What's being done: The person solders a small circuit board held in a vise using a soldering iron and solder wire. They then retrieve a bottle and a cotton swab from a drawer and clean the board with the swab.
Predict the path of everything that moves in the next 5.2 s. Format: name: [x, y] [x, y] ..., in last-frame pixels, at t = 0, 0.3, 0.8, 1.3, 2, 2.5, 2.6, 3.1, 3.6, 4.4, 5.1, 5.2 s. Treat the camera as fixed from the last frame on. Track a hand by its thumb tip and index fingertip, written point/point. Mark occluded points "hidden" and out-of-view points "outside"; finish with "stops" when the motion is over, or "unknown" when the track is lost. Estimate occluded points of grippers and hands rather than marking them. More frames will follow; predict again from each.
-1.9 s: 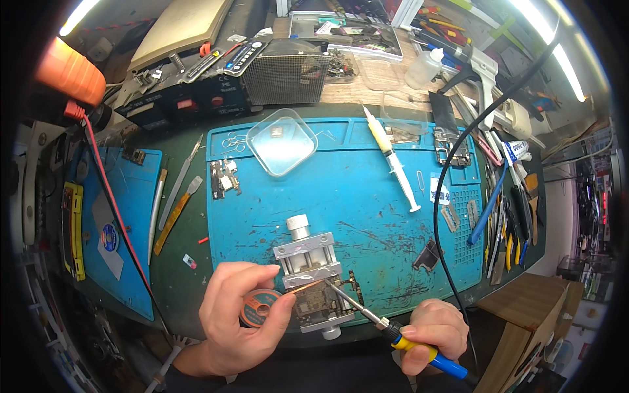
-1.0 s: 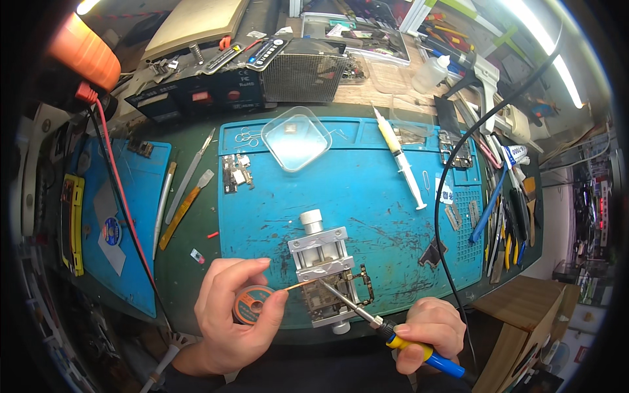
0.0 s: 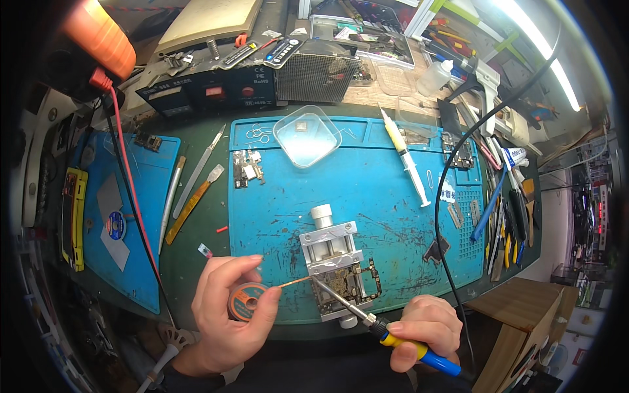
blue and yellow soldering iron: [383, 332] [384, 333] [385, 331] [388, 330] [395, 328] [401, 326] [402, 326] [406, 324] [411, 322] [412, 320] [403, 324] [402, 325]
orange spool of solder wick: [250, 303] [251, 304] [252, 303] [256, 301] [264, 299] [271, 297] [273, 297] [279, 296] [285, 293] [286, 291] [275, 294] [276, 293]
left hand: [274, 290]/[255, 259] [277, 292]/[258, 261] [278, 291]/[258, 259] [282, 289]/[263, 257] [290, 288]/[272, 254] [297, 287]/[280, 250] [298, 287]/[281, 250] [301, 284]/[286, 247] [308, 282]/[293, 247] [307, 282]/[294, 246] [294, 284]/[277, 248] unknown
right hand: [392, 343]/[393, 325] [394, 343]/[394, 325] [394, 343]/[394, 325] [398, 341]/[398, 323] [404, 337]/[405, 320] [409, 335]/[411, 319] [409, 335]/[411, 319] [413, 332]/[416, 317] [419, 330]/[421, 316] [422, 330]/[423, 314] [410, 333]/[413, 318] [410, 334]/[412, 318]

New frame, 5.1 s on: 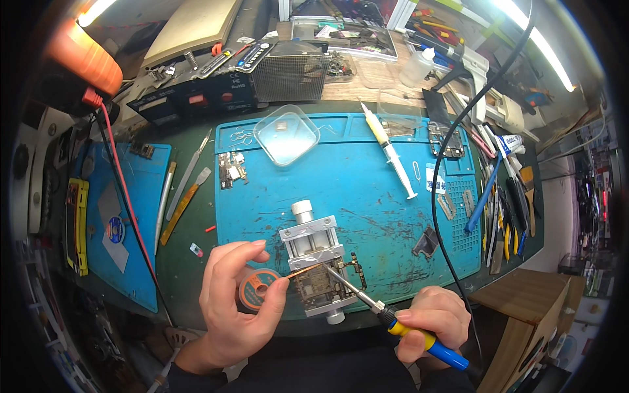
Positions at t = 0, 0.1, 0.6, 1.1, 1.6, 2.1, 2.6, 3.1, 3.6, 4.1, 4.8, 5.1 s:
blue and yellow soldering iron: [390, 320] [389, 321] [398, 317] [400, 316] [397, 316] [384, 322] [369, 327] [377, 344] [548, 260] hidden hidden hidden
orange spool of solder wick: [260, 290] [262, 289] [268, 287] [271, 285] [269, 286] [254, 290] [241, 293] [220, 304] [200, 243] [197, 244] [193, 246] [191, 247]
right hand: [397, 329]/[401, 314] [397, 331]/[399, 314] [407, 328]/[409, 311] [408, 325]/[410, 309] [408, 327]/[410, 310] [392, 331]/[396, 316] [378, 338]/[381, 321] [388, 368]/[390, 338] [563, 289]/[555, 252] unknown

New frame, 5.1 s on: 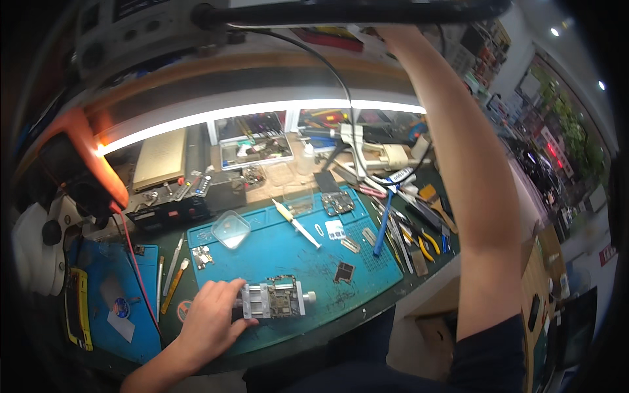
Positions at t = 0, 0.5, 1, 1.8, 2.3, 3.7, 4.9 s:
left hand: [253, 325]/[244, 286] [251, 324]/[238, 284] [266, 312]/[252, 284] [428, 326]/[429, 316] [432, 311]/[440, 299] [400, 332]/[407, 315] [302, 159]/[291, 136]
right hand: [347, 4]/[360, 18] [458, 229]/[427, 216] [479, 347]/[478, 343] [495, 368]/[492, 363] [507, 349]/[507, 346] [498, 361]/[498, 360] [478, 293]/[478, 293]

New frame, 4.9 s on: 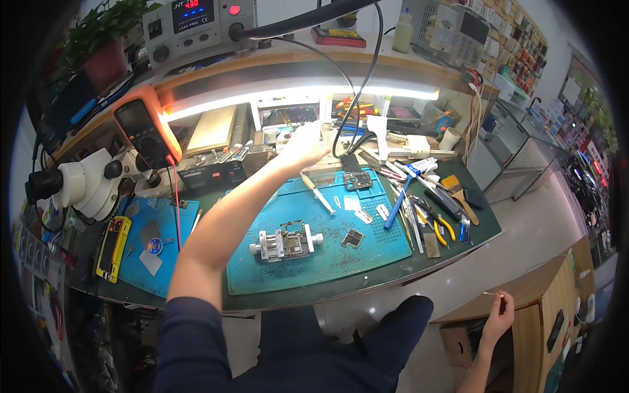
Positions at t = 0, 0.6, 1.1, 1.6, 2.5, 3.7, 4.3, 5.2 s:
cotton swab: [492, 294] [411, 291] [327, 280] [325, 279] [323, 277] [301, 237] [304, 238] [303, 246]
translucent plastic squeeze bottle: hidden [269, 198] [284, 270] [288, 270] [284, 267] [243, 218] stops
left hand: [331, 145]/[323, 126] [276, 205]/[273, 180] [277, 280]/[289, 260] [278, 277]/[293, 261] [276, 277]/[289, 255] [272, 278]/[259, 224] [271, 274]/[258, 221] [271, 276]/[256, 220]
right hand: [498, 297]/[498, 296] [421, 301]/[421, 293] [343, 282]/[345, 284] [342, 282]/[344, 284] [343, 279]/[343, 280] [328, 238]/[313, 230] stops

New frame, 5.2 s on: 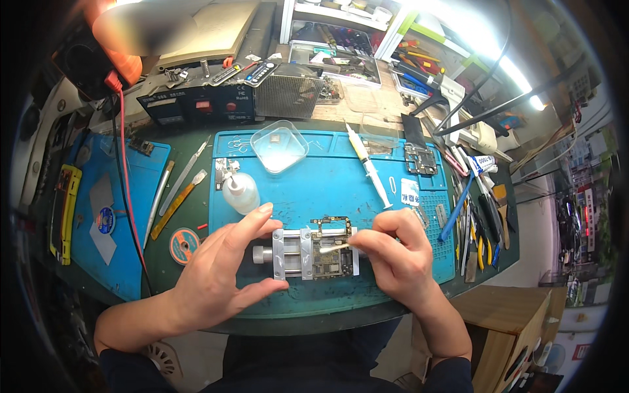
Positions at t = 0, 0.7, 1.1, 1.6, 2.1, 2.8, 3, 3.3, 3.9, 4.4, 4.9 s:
cotton swab: [335, 248] [338, 242] [358, 246] [354, 260] [353, 270] [369, 284] [361, 280] [343, 285] [357, 275] [337, 289] [336, 288]
left hand: [280, 289]/[269, 207] [279, 287]/[266, 203] [280, 286]/[269, 207] [280, 286]/[268, 207] [280, 286]/[266, 205] [277, 294]/[271, 210] [291, 307]/[280, 224] stops
right hand: [374, 245]/[361, 236] [373, 240]/[366, 233] [390, 247]/[378, 236] [386, 251]/[375, 242] [386, 260]/[375, 254] [384, 281]/[384, 275] [377, 290]/[380, 282] [367, 294]/[368, 285] [368, 292]/[370, 282] [362, 300]/[362, 287] [358, 302]/[355, 290]

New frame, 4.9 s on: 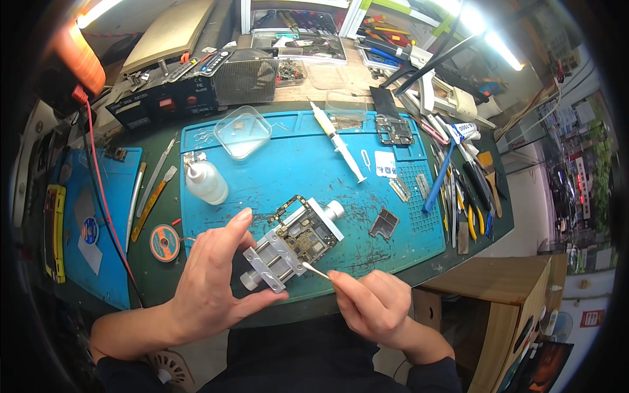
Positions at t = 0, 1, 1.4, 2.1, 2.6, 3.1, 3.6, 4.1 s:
cotton swab: [316, 271] [303, 255] [312, 255] [329, 248] [318, 245] [353, 215] [423, 184] hidden
right hand: [343, 285]/[335, 272] [345, 280]/[324, 254] [341, 273]/[332, 254] [345, 270]/[345, 257] [342, 261]/[341, 247] [367, 237]/[369, 226] [430, 198]/[431, 191] [452, 198]/[465, 173]

